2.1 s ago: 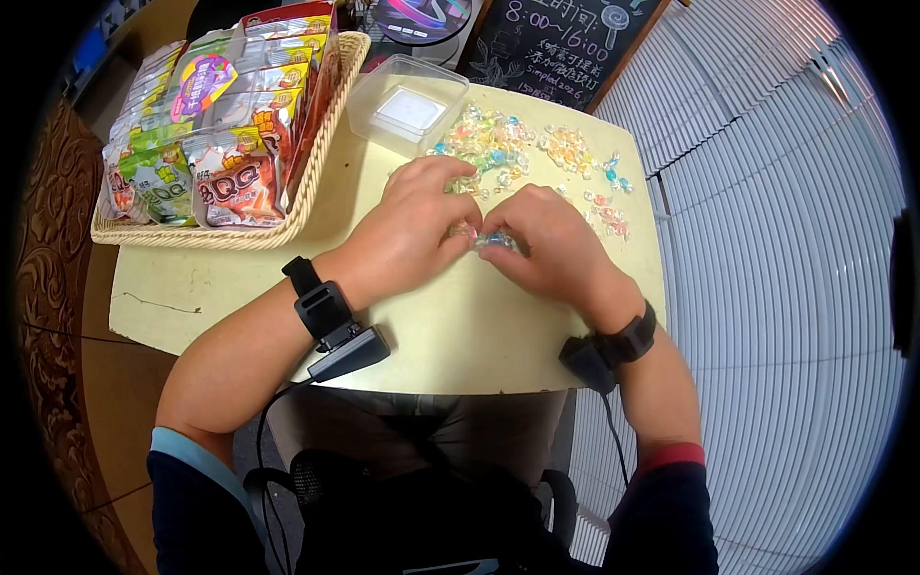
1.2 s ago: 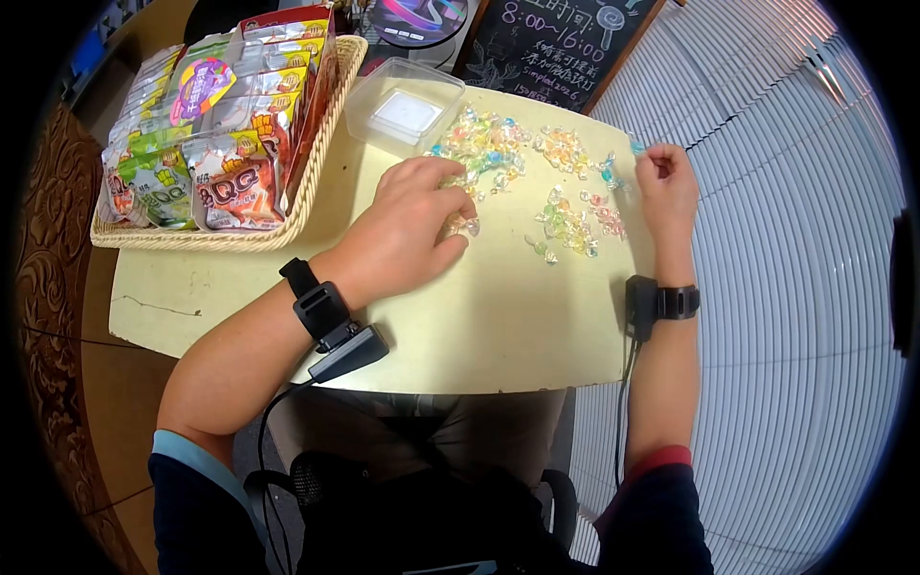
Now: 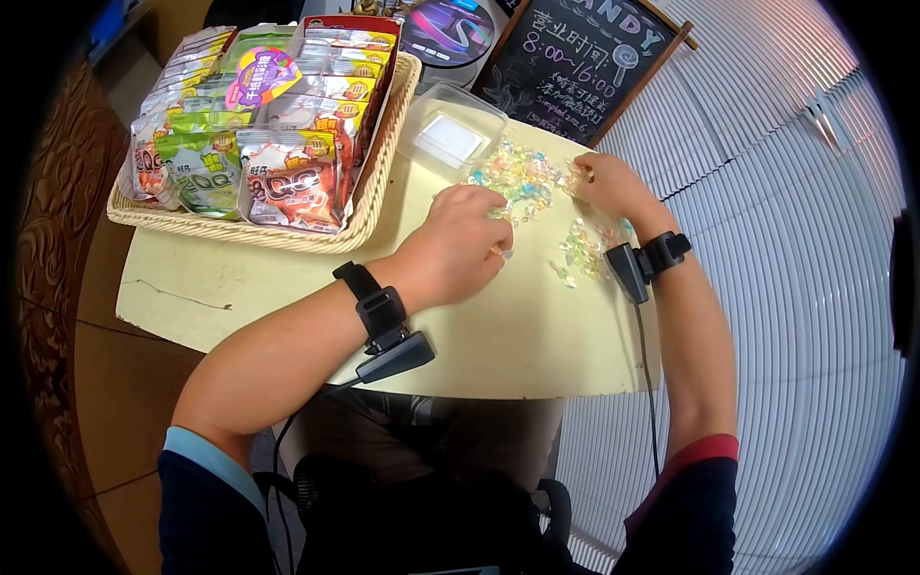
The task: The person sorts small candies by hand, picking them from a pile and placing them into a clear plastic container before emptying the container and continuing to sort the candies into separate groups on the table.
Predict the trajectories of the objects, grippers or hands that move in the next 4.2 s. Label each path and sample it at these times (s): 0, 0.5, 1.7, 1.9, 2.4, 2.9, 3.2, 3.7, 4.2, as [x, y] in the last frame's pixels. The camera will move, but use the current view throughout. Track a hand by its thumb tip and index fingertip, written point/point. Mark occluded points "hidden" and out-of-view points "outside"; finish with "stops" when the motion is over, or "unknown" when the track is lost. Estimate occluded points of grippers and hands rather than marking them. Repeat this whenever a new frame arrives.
pale orange wrapped candy: hidden hidden hidden hidden [498, 259] [512, 258] [505, 261] [494, 258] [531, 248]
left hand: [492, 251]/[499, 243] [492, 253]/[499, 244] [491, 252]/[520, 205] [486, 251]/[526, 194] [480, 245]/[509, 217] [485, 248]/[489, 241] [491, 251]/[488, 245] [472, 220]/[509, 202] [473, 223]/[518, 206]
right hand: [584, 185]/[577, 163] [547, 159]/[530, 131] [532, 254]/[523, 223] [529, 258]/[520, 226] [532, 254]/[528, 240] [528, 257]/[532, 249] [511, 265]/[515, 256] [510, 264]/[501, 252] [542, 253]/[539, 237]

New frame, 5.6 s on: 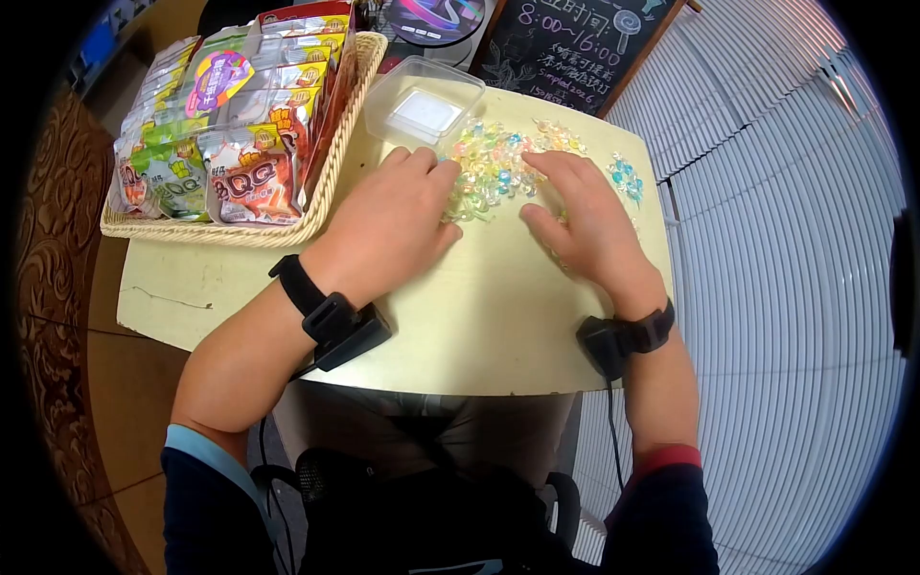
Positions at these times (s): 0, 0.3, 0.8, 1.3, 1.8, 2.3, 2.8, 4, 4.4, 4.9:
blue wrapped candy: [505, 178] [505, 178] [511, 204] [501, 211] [507, 200] [508, 192] [518, 184] [601, 171] [612, 175] hidden
left hand: [443, 219]/[445, 174] [448, 206]/[470, 171] [452, 200]/[467, 182] [466, 188]/[469, 176] [461, 190]/[464, 181] [474, 200]/[475, 188] [481, 205]/[482, 180] [488, 261]/[506, 209] [503, 246]/[523, 193] [485, 250]/[503, 206]
right hand: [532, 203]/[531, 161] [520, 215]/[513, 184] [522, 214]/[517, 190] [514, 212]/[515, 199] [515, 206]/[519, 194] [511, 202]/[517, 192] [519, 201]/[526, 191] [610, 155]/[611, 147] [620, 154]/[622, 144] [550, 165]/[544, 138]

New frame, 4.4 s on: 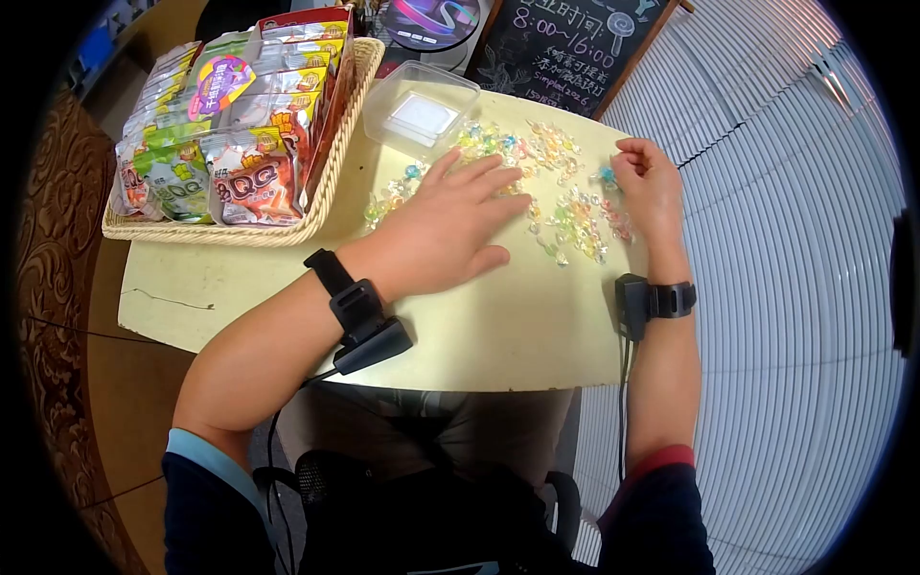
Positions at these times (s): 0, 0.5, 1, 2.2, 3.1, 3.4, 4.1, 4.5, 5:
left hand: [499, 246]/[519, 194] [482, 250]/[500, 206] [468, 242]/[481, 208] [481, 261]/[503, 206] [461, 224]/[472, 196] [458, 218]/[473, 192] [479, 261]/[505, 238] [453, 215]/[487, 192] [455, 218]/[465, 204]
right hand: [614, 154]/[616, 145] [545, 166]/[539, 140] [544, 159]/[537, 142] [545, 157]/[526, 136] [528, 199]/[518, 178] [539, 215]/[528, 189] [543, 239]/[536, 218] [538, 212]/[529, 199] [509, 223]/[495, 202]

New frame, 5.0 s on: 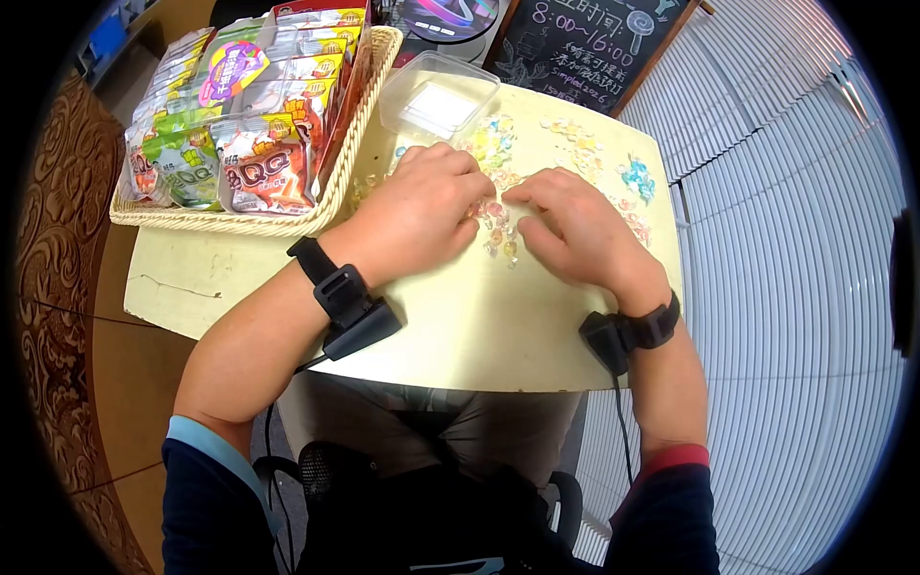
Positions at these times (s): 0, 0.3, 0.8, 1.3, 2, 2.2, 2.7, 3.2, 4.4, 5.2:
pink wrapped candy: [493, 211] [488, 215] [495, 213] [505, 204] [628, 214] hidden hidden hidden hidden hidden
left hand: [471, 212]/[481, 198] [474, 214]/[479, 201] [486, 215]/[484, 202] [490, 206]/[491, 178] [483, 241]/[502, 227] [481, 233]/[506, 214] [533, 242]/[554, 197] unknown
right hand: [525, 219]/[512, 197] [500, 221]/[507, 204] [501, 222]/[505, 212] [522, 194]/[526, 190] [627, 195]/[634, 194] [578, 182]/[578, 176] [539, 183]/[540, 174] [540, 183]/[538, 180] stops

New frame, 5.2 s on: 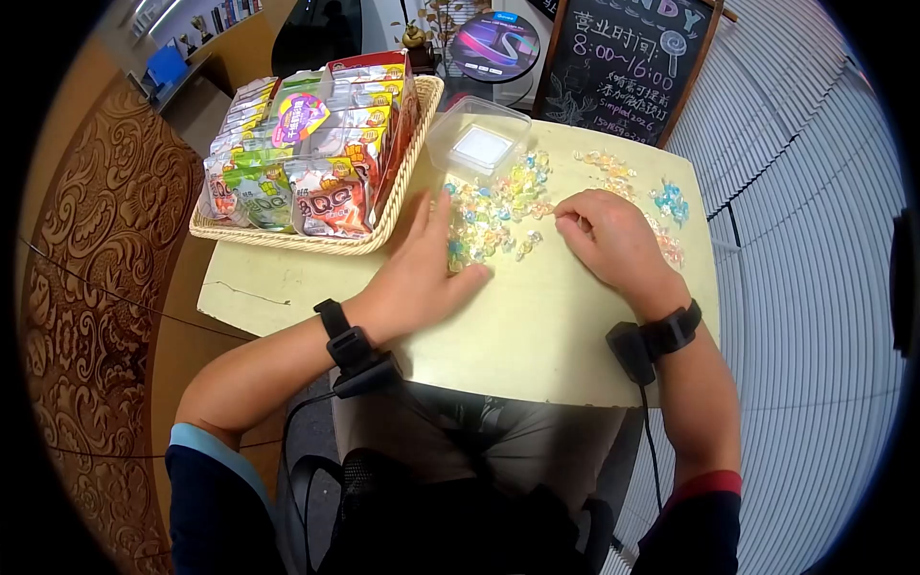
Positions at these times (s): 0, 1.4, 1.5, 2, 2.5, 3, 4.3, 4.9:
orange wrapped candies: hidden [531, 234] [531, 234] [544, 231] [543, 215] [537, 218] [528, 220] [629, 175]
left hand: [482, 269]/[441, 191] [513, 236]/[525, 194] [513, 238]/[527, 195] [504, 239]/[518, 213] [504, 237]/[515, 228] [510, 221]/[515, 204] [523, 234]/[536, 186] [515, 224]/[527, 207]
right hand: [565, 217]/[566, 213] [547, 237]/[544, 219] [545, 241]/[539, 222] [557, 232]/[556, 222] [556, 219]/[561, 210] [554, 219]/[559, 212] [544, 225]/[544, 211] [643, 170]/[646, 164]

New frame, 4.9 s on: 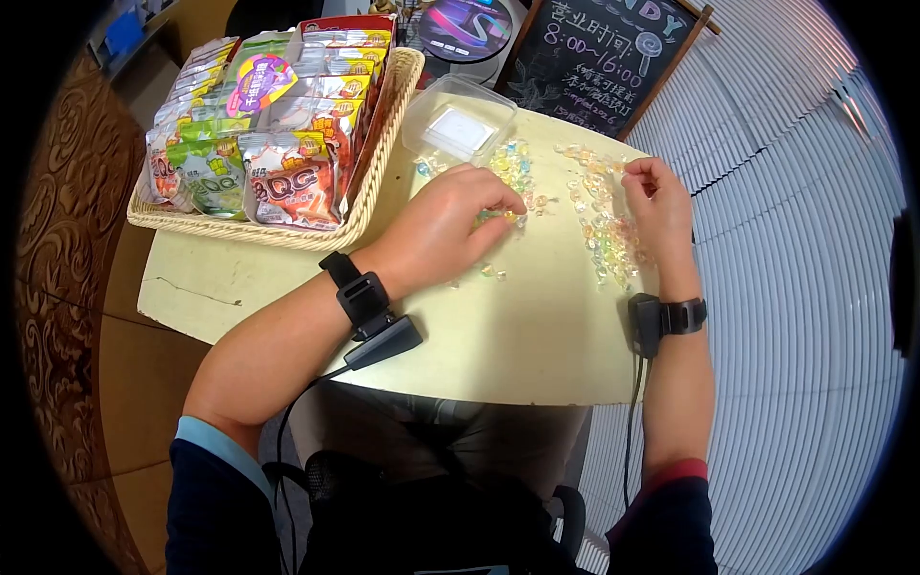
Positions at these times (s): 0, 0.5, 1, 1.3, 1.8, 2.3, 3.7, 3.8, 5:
orange wrapped candies: [615, 175] [604, 174] [592, 171] hidden hidden hidden hidden hidden hidden
yellow wrapped candy: [509, 217] [510, 217] [489, 193] [491, 167] [500, 182] [492, 228] hidden hidden hidden
left hand: [503, 219]/[516, 201] [507, 222]/[513, 210] [497, 202]/[500, 189] [490, 171]/[492, 156] [498, 185]/[499, 168] [487, 228]/[499, 210] [480, 222]/[506, 200] [479, 222]/[504, 201] [493, 244]/[507, 221]
right hand: [628, 170]/[629, 164] [617, 177]/[617, 171] [549, 231]/[546, 212] [459, 321]/[433, 272] [502, 260]/[490, 220] [536, 244]/[532, 216] [528, 246]/[531, 236] [529, 245]/[534, 237] [526, 258]/[524, 244]

